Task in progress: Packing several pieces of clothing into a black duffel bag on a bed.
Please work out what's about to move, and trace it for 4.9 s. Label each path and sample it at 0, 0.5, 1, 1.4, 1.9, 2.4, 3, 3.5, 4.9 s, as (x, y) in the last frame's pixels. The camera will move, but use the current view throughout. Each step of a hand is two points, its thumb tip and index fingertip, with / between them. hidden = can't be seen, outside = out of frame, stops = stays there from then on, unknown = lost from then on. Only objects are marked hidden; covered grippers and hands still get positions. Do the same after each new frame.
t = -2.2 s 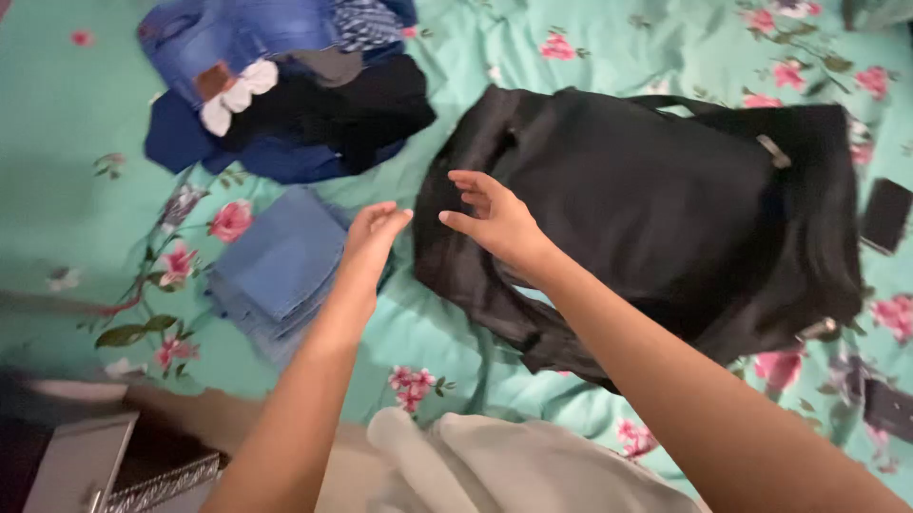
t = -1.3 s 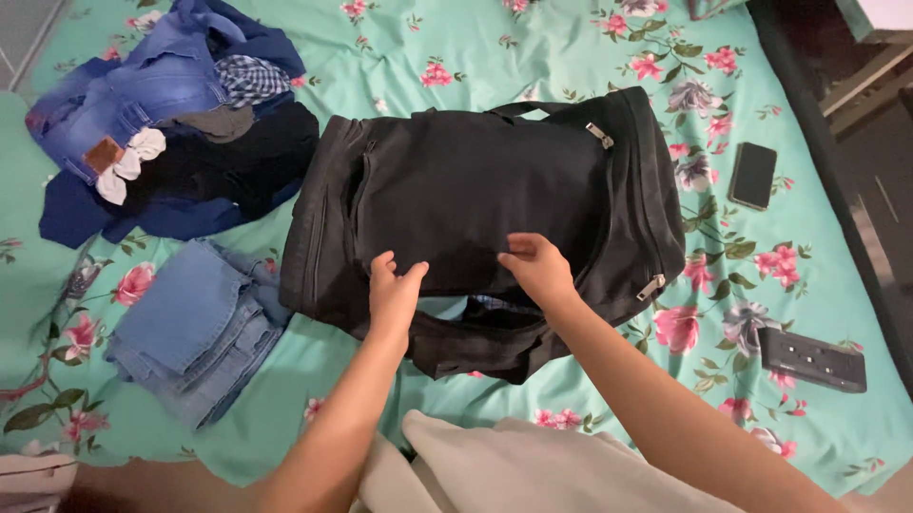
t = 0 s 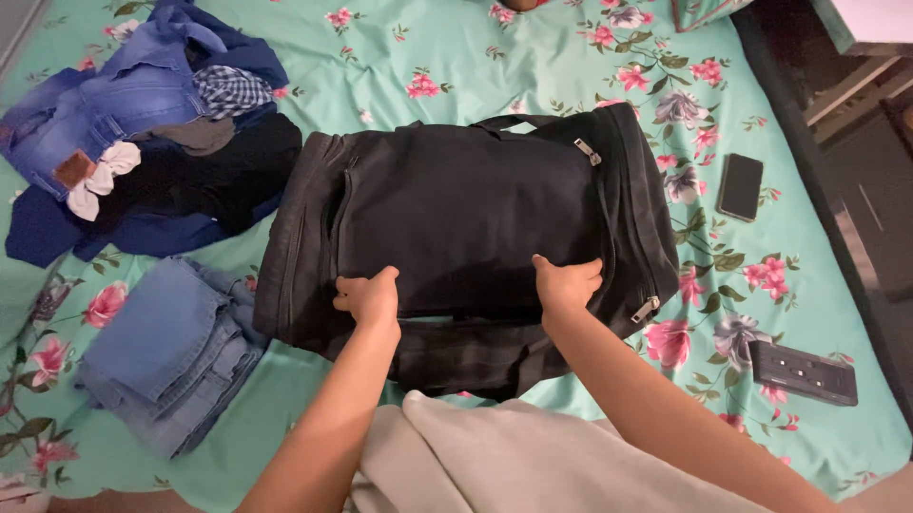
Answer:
black duffel bag: (468, 245) (469, 248) (462, 241) (469, 230) (461, 232) (462, 232) (464, 231) (457, 214) (475, 209)
left hand: (394, 271)/(338, 284) (388, 272)/(352, 277) (496, 256)/(475, 220) (555, 281)/(555, 206) (524, 258)/(550, 233) (529, 254)/(553, 239) (532, 260)/(555, 240) (497, 211)/(522, 191) (431, 175)/(420, 116)
right hand: (534, 258)/(599, 265) (550, 263)/(586, 258) (575, 230)/(591, 235) (584, 192)/(571, 217) (574, 193)/(577, 177) (574, 185)/(581, 165) (558, 167)/(572, 148) (547, 233)/(535, 169) (577, 95)/(623, 27)

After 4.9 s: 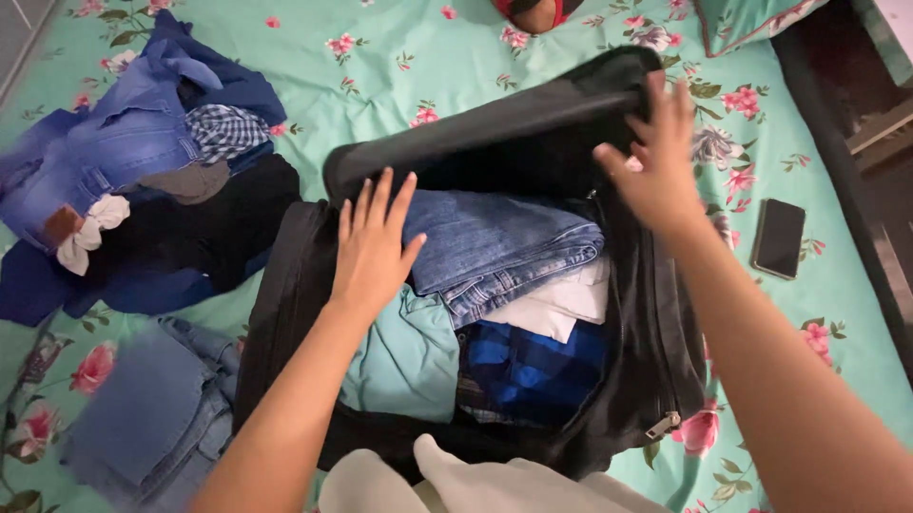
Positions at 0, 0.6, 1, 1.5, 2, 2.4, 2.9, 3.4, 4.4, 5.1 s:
folded dark blue jeans: (496, 249) (496, 249) (496, 249) (496, 249) (496, 249) (485, 229) (485, 225) (488, 228) (484, 313) (504, 349)
left hand: (424, 239)/(411, 177) (416, 232)/(402, 195) (467, 270)/(434, 225) (473, 310)/(451, 239) (459, 298)/(453, 234) (455, 292)/(462, 221) (458, 274)/(465, 225) (455, 259)/(461, 239) (531, 383)/(491, 325) (437, 294)/(400, 288)
right hand: (600, 153)/(662, 74) (567, 197)/(576, 148) (527, 250)/(534, 218) (513, 287)/(539, 223) (520, 283)/(536, 219) (502, 283)/(520, 210) (508, 271)/(513, 221) (500, 265)/(520, 238) (514, 299)/(493, 302) (542, 355)/(512, 337)

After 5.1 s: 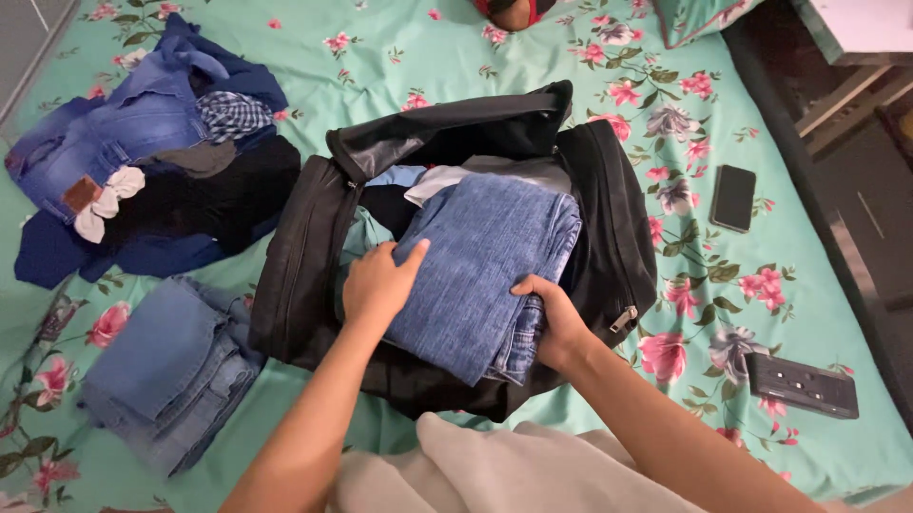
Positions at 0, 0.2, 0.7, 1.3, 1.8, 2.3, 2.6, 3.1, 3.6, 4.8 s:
folded dark blue jeans: (482, 274) (469, 277) (446, 296) (431, 323) (381, 338) (294, 346) (242, 371) (174, 375) stops
left hand: (426, 247)/(394, 251) (404, 246)/(378, 249) (372, 273)/(382, 270) (351, 320)/(376, 314) (304, 356)/(332, 346) (208, 391)/(243, 371) (142, 428)/(184, 403) (48, 445)/(96, 418) (47, 373)/(24, 380) (396, 268)/(390, 255)
right hand: (517, 289)/(493, 286) (514, 301)/(493, 292) (503, 312)/(483, 304) (486, 321)/(464, 320) (416, 332)/(419, 327) (302, 336)/(333, 309) (237, 352)/(283, 315) (150, 353)/(194, 317) (174, 322)/(188, 271) (404, 269)/(417, 239)

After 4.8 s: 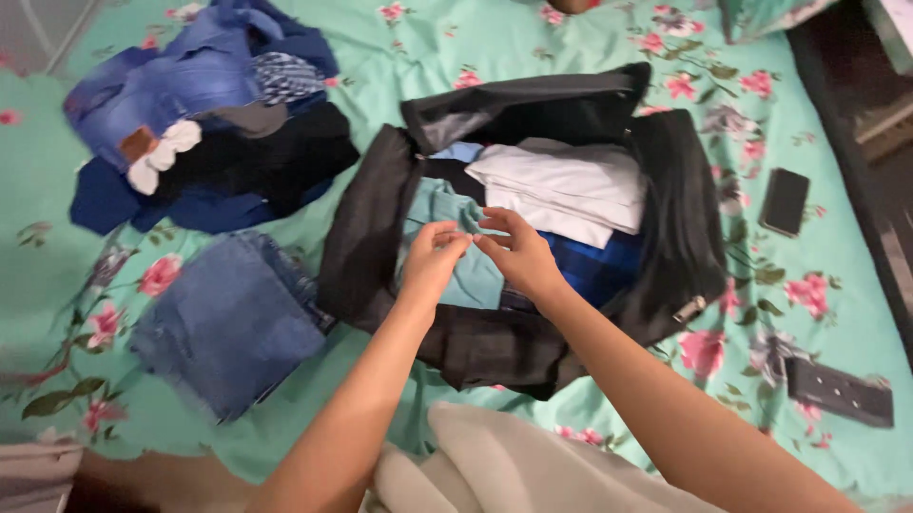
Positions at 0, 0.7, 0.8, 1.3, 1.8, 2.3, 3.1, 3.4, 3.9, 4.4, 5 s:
folded white shirt: (559, 190) (559, 190) (559, 190) (555, 185) (548, 186) (558, 184) (560, 191) (552, 195) (559, 180) (556, 171) (552, 174)
left hand: (468, 238)/(457, 225) (540, 234)/(524, 233) (528, 225)/(513, 231) (517, 202)/(518, 224) (522, 204)/(519, 220) (537, 210)/(528, 207) (501, 212)/(496, 222) (496, 210)/(477, 215) (512, 178)/(502, 180) (494, 196)/(497, 181) (460, 185)/(482, 188)
right hand: (476, 239)/(488, 210) (572, 237)/(570, 250) (585, 234)/(580, 254) (602, 191)/(587, 202) (585, 207)/(579, 213) (594, 211)/(585, 216) (593, 227)/(587, 232) (566, 230)/(571, 224) (529, 233)/(559, 167) (555, 191)/(557, 172) (565, 207)/(567, 183)

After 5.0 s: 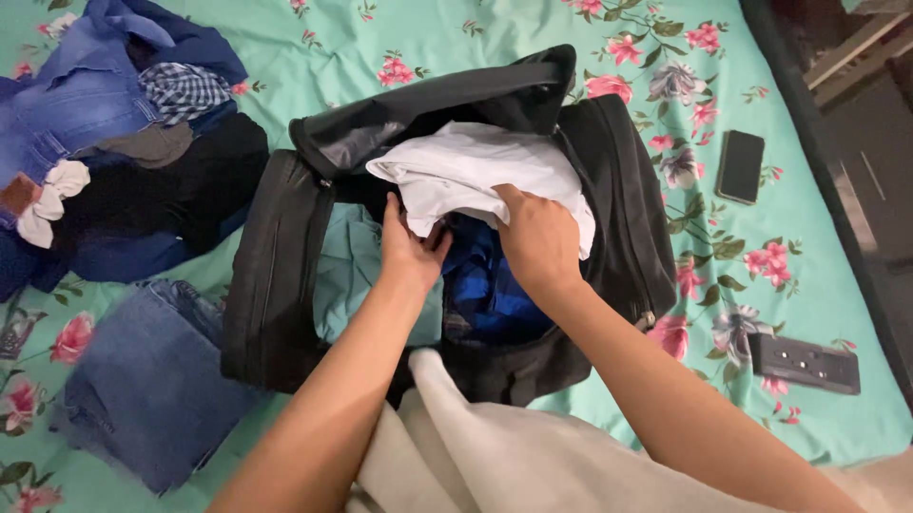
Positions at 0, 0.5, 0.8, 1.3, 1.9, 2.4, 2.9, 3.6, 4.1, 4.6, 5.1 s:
folded white shirt: (485, 178) (448, 224) (412, 251) (409, 268) (415, 258) (476, 244) (507, 220) (480, 243) (478, 239) (472, 242) (464, 249)
thin folded white cloth: hidden hidden hidden hidden hidden hidden (351, 323) (355, 237) stops
left hand: (388, 195)/(417, 192) (335, 217)/(394, 201) (303, 247)/(358, 221) (278, 268)/(331, 241) (304, 270)/(337, 251) (457, 248)/(461, 231) (623, 303)/(635, 236) (447, 279)/(397, 254) (429, 267)/(425, 268) (432, 272)/(435, 264) (407, 280)/(412, 271)
right hand: (500, 220)/(500, 191) (476, 296)/(459, 260) (443, 342)/(416, 301) (414, 347)/(422, 310) (434, 315)/(431, 284) (513, 231)/(494, 222) (590, 246)/(593, 263) (583, 239)/(552, 235) (552, 234)/(559, 236) (558, 233)/(580, 221) (545, 260)/(535, 222)

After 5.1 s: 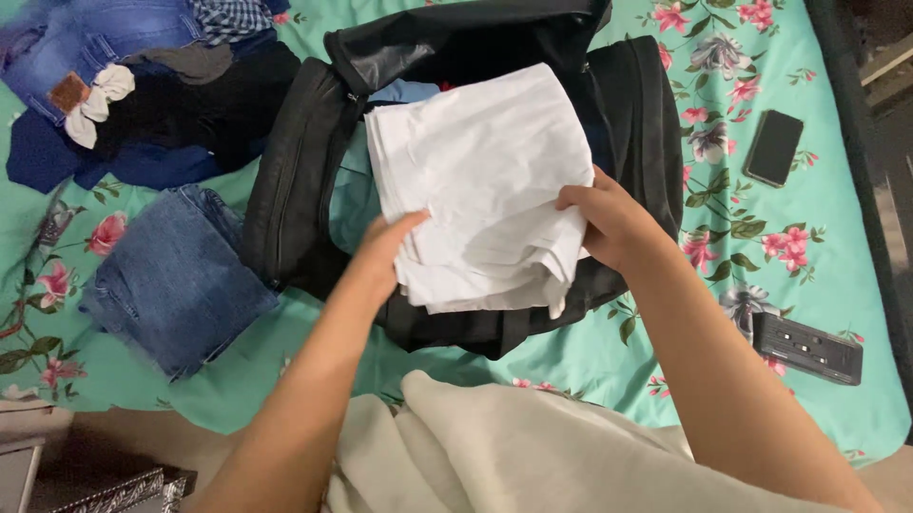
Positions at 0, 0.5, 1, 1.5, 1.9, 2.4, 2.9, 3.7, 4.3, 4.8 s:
folded white shirt: (482, 188) (493, 191) (499, 197) (412, 208) (407, 197) (554, 157) (619, 178) (692, 197) (695, 202) (703, 195)
thin folded white cloth: (379, 157) (379, 157) (379, 157) (379, 157) (379, 157) (379, 157) (379, 157) (470, 175) (472, 163) (449, 165)
left hand: (423, 213)/(429, 209) (446, 221)/(398, 212) (453, 202)/(427, 181) (352, 221)/(325, 206) (378, 178)/(336, 134) (606, 197)/(575, 129) (576, 167)/(567, 162) (562, 191)/(576, 168) (577, 165)/(574, 165) (505, 176)/(507, 142)
right hand: (560, 202)/(554, 169) (566, 197)/(544, 192) (573, 211)/(549, 220) (492, 218)/(480, 209) (475, 185)/(501, 145) (598, 116)/(562, 133) (688, 162)/(682, 174) (785, 182)/(770, 188) (789, 187)/(771, 194) (800, 162)/(769, 169)

